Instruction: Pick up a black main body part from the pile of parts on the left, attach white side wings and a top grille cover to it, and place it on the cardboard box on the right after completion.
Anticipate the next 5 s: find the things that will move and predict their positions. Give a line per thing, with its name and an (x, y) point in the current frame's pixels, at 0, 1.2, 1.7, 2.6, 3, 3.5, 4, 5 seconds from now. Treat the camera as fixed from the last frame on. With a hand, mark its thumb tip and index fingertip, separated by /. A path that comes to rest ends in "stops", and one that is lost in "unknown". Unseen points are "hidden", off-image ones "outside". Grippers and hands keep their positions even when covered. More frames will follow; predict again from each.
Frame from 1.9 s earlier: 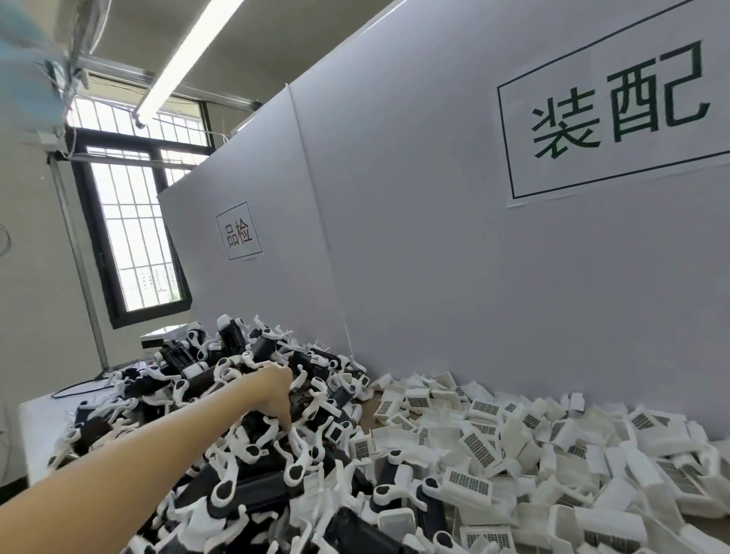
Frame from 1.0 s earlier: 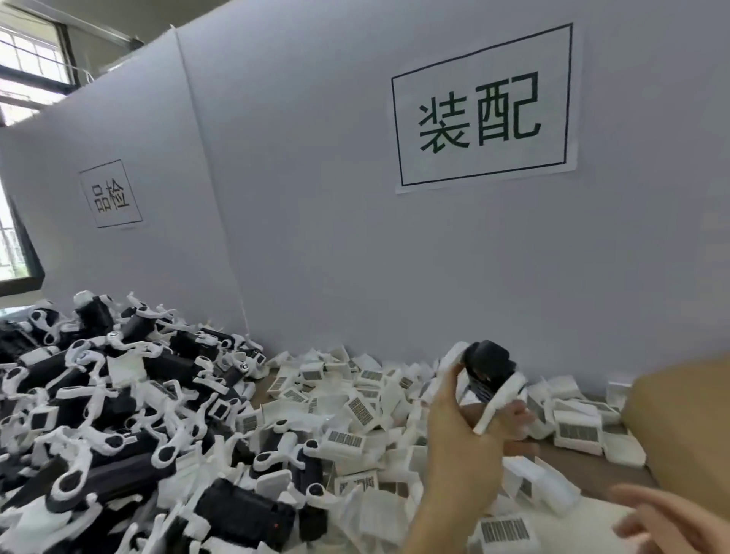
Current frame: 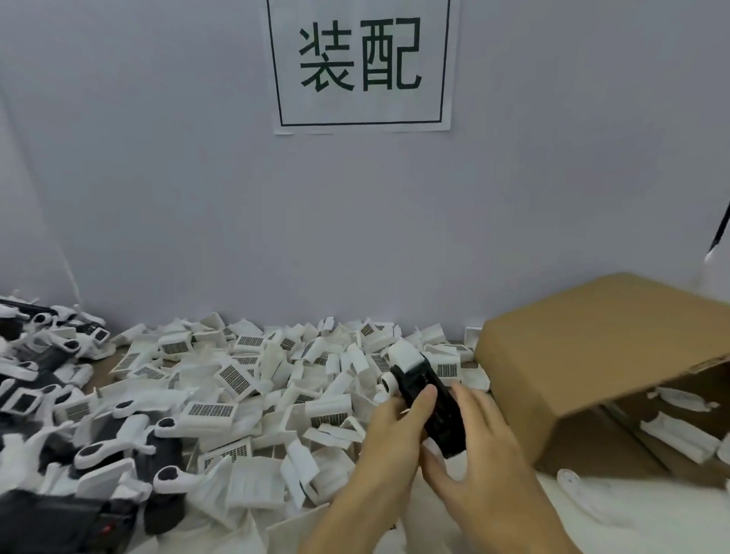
black toy body with white legs: (431, 402) (448, 401) (474, 422) (380, 401) (403, 394) (429, 404) (430, 407) (430, 410)
left hand: (435, 393)/(443, 396) (454, 423)/(467, 390) (460, 431)/(467, 418) (357, 374)/(398, 378) (401, 380)/(418, 383) (422, 394)/(437, 396) stops
right hand: (415, 445)/(438, 376) (455, 431)/(471, 369) (445, 418)/(471, 381) (465, 424)/(445, 409) (463, 436)/(433, 420) (434, 433)/(434, 412) (440, 451)/(430, 422) (437, 445)/(431, 420)

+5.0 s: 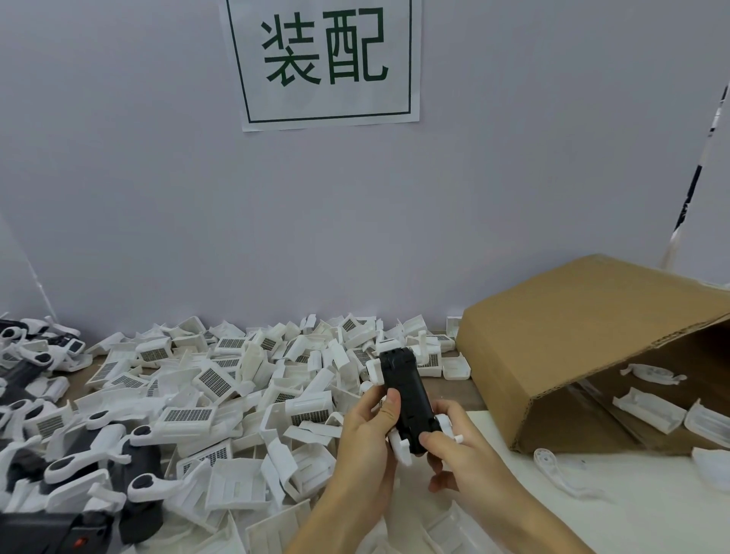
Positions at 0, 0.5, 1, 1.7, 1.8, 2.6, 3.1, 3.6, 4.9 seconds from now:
black toy body with white legs: (408, 400) (408, 399) (410, 399) (414, 400) (409, 399) (390, 395) (375, 394) (368, 362) (418, 394)
white grille cover: (454, 531) (454, 531) (454, 531) (454, 531) (454, 531) (454, 531) (454, 531) (454, 531) (462, 383)
left hand: (398, 389)/(415, 387) (399, 388)/(416, 390) (401, 389)/(418, 391) (407, 393)/(418, 392) (403, 391)/(417, 391) (382, 375)/(398, 384) (376, 363)/(394, 376) (367, 354)/(381, 351) (424, 381)/(422, 361)
right hand: (416, 433)/(410, 410) (417, 432)/(411, 406) (415, 431)/(407, 413) (421, 437)/(411, 409) (419, 432)/(410, 406) (441, 402)/(436, 388) (471, 406)/(454, 392) (443, 439)/(425, 451) (472, 395)/(470, 377)

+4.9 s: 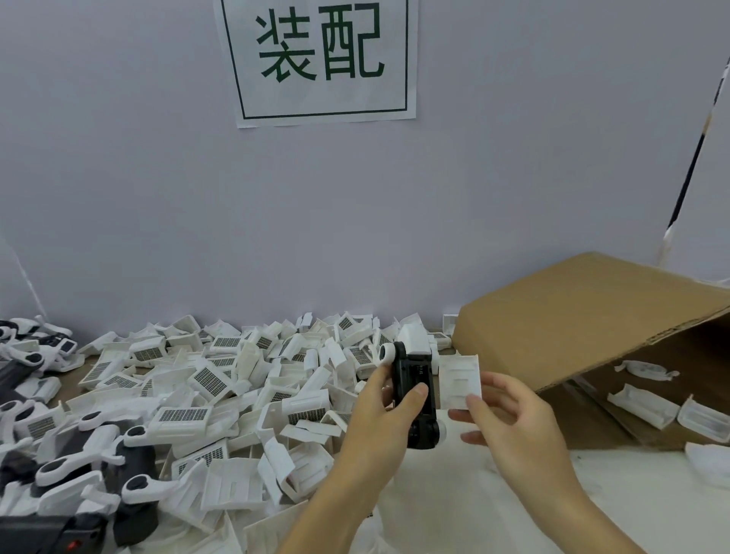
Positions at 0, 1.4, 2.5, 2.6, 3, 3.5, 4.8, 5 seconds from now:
black toy body with white legs: (415, 392) (429, 419) (419, 403) (423, 403) (429, 403) (431, 400) (444, 403) (444, 410)
white grille cover: (460, 380) (456, 395) (440, 404) (441, 405) (444, 395) (440, 398) (445, 410) (445, 415)
left hand: (421, 379)/(420, 359) (453, 378)/(455, 399) (425, 380)/(427, 365) (414, 387)/(425, 365) (420, 391)/(430, 373) (412, 390)/(446, 373) (440, 385)/(464, 382) (431, 380)/(456, 395)
right hand: (469, 393)/(468, 374) (457, 409)/(470, 392) (425, 413)/(439, 389) (431, 416)/(444, 386) (440, 408)/(451, 375) (429, 415)/(446, 369) (461, 380)/(432, 379) (457, 381)/(428, 400)

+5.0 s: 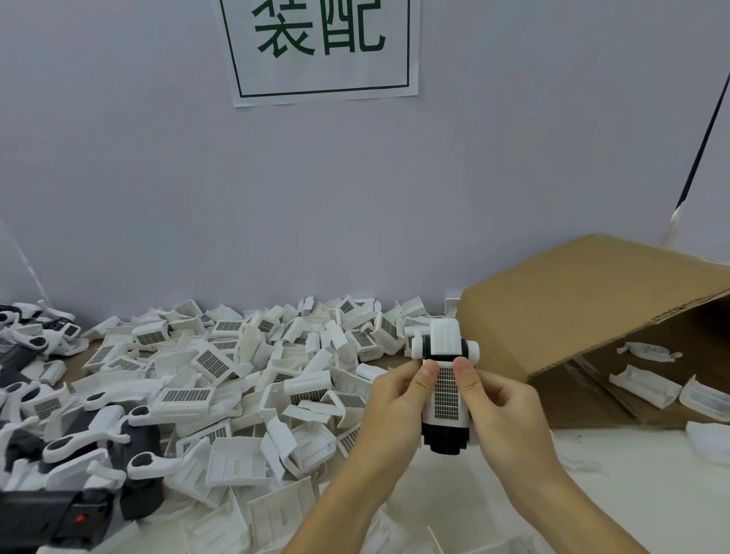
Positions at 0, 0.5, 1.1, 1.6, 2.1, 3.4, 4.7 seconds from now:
black toy body with white legs: (445, 388) (448, 389) (440, 379) (434, 374) (416, 363) (438, 391) (443, 369)
white grille cover: (446, 394) (448, 390) (438, 380) (434, 371) (416, 357) (439, 370) (449, 353)
left hand: (432, 360)/(458, 374) (431, 354)/(459, 382) (426, 370)/(450, 363) (432, 381)/(445, 360) (433, 364)/(413, 360) (377, 336)/(391, 349) (423, 341)/(409, 340)
right hand: (458, 359)/(430, 379) (464, 355)/(435, 384) (452, 368)/(428, 368) (444, 369)/(428, 358) (413, 398)/(416, 357) (467, 376)/(424, 387) (487, 364)/(457, 363)

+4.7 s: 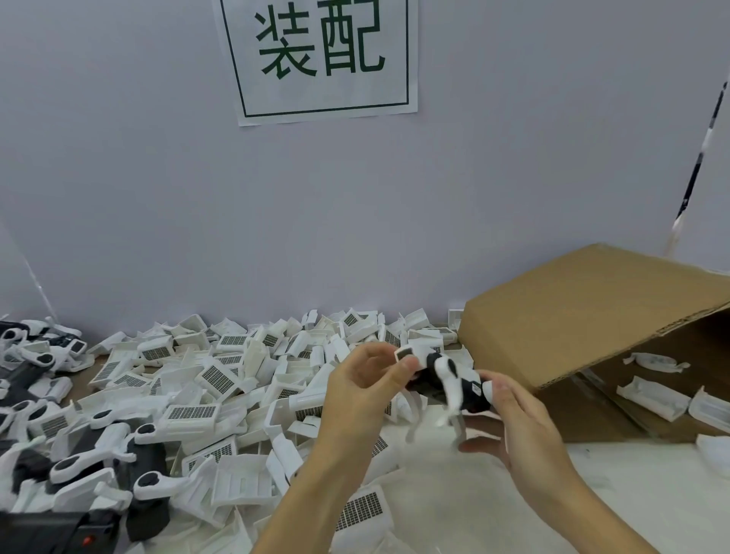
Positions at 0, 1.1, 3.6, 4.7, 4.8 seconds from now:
black toy body with white legs: (448, 384) (432, 372) hidden hidden hidden
white grille cover: (454, 368) (436, 363) hidden hidden hidden
left hand: (427, 357)/(414, 356) (411, 360)/(394, 348) unknown
right hand: (492, 378)/(462, 377) (463, 391)/(465, 370) unknown

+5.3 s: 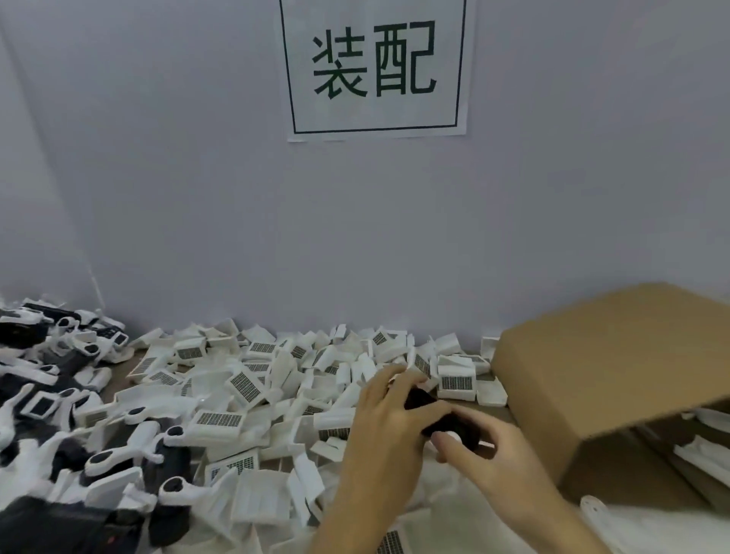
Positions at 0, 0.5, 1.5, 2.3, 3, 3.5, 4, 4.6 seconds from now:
black toy body with white legs: (441, 418) (445, 385) (451, 398) (493, 409) (417, 397) (416, 397) (425, 399) (430, 402)
left hand: (418, 424)/(449, 403) (435, 371)/(458, 399) (446, 393)/(455, 383) (468, 427)/(487, 422) (399, 364)/(419, 367) (399, 378)/(421, 377) (404, 386)/(428, 379) (406, 384)/(434, 385)
right hand: (431, 436)/(424, 413) (434, 414)/(452, 370) (427, 436)/(439, 410) (459, 399)/(491, 375) (504, 392)/(492, 372) (460, 439)/(436, 412) (432, 430)/(426, 431) (434, 434)/(426, 427)

